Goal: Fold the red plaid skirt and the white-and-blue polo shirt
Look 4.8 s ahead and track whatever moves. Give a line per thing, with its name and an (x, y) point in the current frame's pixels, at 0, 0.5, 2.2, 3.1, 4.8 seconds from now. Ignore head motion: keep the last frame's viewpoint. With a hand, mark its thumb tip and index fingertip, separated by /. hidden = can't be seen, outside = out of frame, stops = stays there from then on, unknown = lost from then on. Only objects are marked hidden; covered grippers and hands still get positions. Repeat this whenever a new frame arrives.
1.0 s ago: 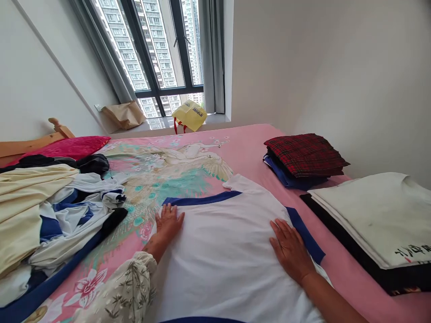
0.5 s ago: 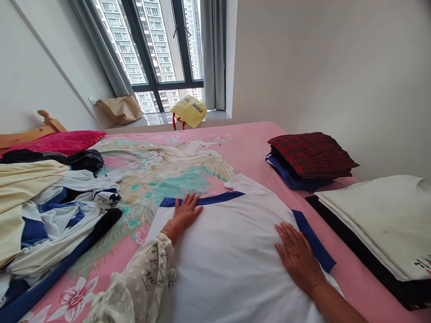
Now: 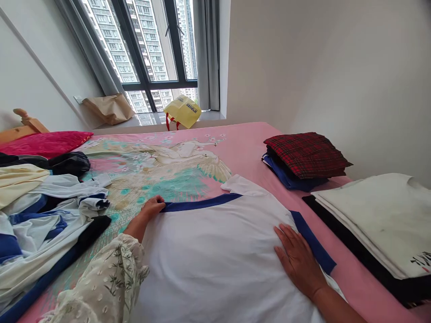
white-and-blue polo shirt: (228, 256) (223, 258) (223, 258) (225, 262) (229, 265)
left hand: (164, 205)/(163, 204) (184, 216)/(186, 206) unknown
right hand: (278, 249)/(276, 229) (278, 247)/(276, 228) (295, 291)/(292, 263) outside unknown

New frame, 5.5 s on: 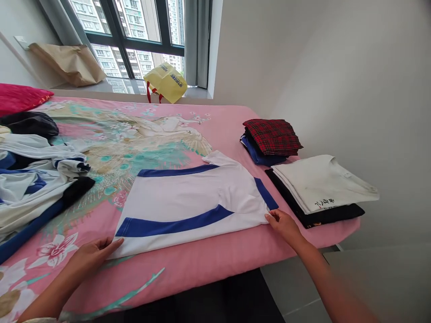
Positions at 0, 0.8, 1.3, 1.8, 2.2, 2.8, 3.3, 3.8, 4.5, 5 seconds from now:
white-and-blue polo shirt: (199, 202) (201, 202) (198, 201) (197, 201) (197, 202) (198, 202) (194, 201) (191, 204) (209, 199) (199, 206)
left hand: (127, 237)/(115, 251) (130, 229)/(119, 244) (131, 223)/(127, 223) unknown
right hand: (268, 215)/(270, 217) (257, 207)/(262, 209) (247, 188)/(247, 191) (262, 202)/(264, 201) (277, 220)/(275, 209) (275, 216)/(268, 206) (243, 225)/(235, 214) (238, 182)/(239, 182) (228, 197)/(226, 189) (222, 163)/(223, 154)

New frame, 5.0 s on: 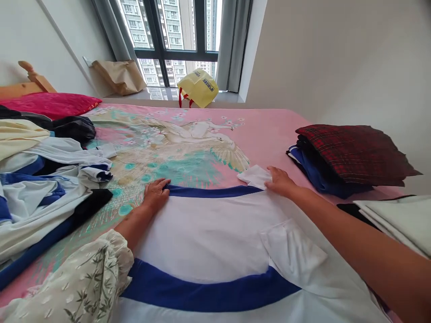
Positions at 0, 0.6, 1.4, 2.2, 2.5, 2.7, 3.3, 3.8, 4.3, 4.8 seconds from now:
white-and-blue polo shirt: (232, 247) (230, 247) (248, 283) (246, 282) (243, 276) (247, 279) (256, 287) (242, 289) (239, 293) (235, 278)
left hand: (166, 189)/(170, 181) (161, 193)/(170, 190) (124, 279)/(140, 256) (140, 288)/(157, 274) (134, 287)/(146, 267) (149, 273)/(160, 251) (133, 278)/(137, 260) (132, 283)/(137, 267) (138, 264)/(147, 258) (134, 276)/(142, 249)
right hand: (266, 183)/(266, 169) (268, 173)/(266, 170) (313, 285)/(302, 267) (295, 300)/(282, 261) (331, 298)/(314, 286) (317, 290)/(309, 282) (172, 284)/(157, 276) (154, 247)/(151, 244) (143, 255)/(139, 248) (250, 290)/(241, 290)

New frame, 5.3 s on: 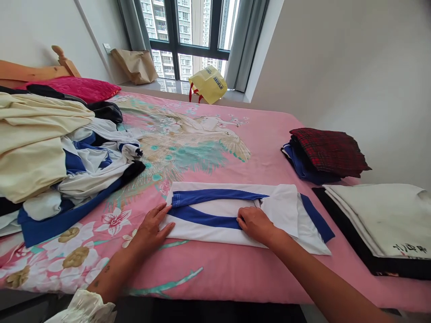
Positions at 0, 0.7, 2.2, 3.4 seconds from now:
white-and-blue polo shirt: (246, 214) (247, 219) (242, 221) (242, 223)
left hand: (171, 222)/(171, 206) (182, 227)/(184, 217) (161, 234)/(150, 247) (170, 212)/(172, 211)
right hand: (241, 217)/(241, 220) (213, 251)/(210, 229) (185, 215)/(188, 213) (178, 200)/(176, 199)

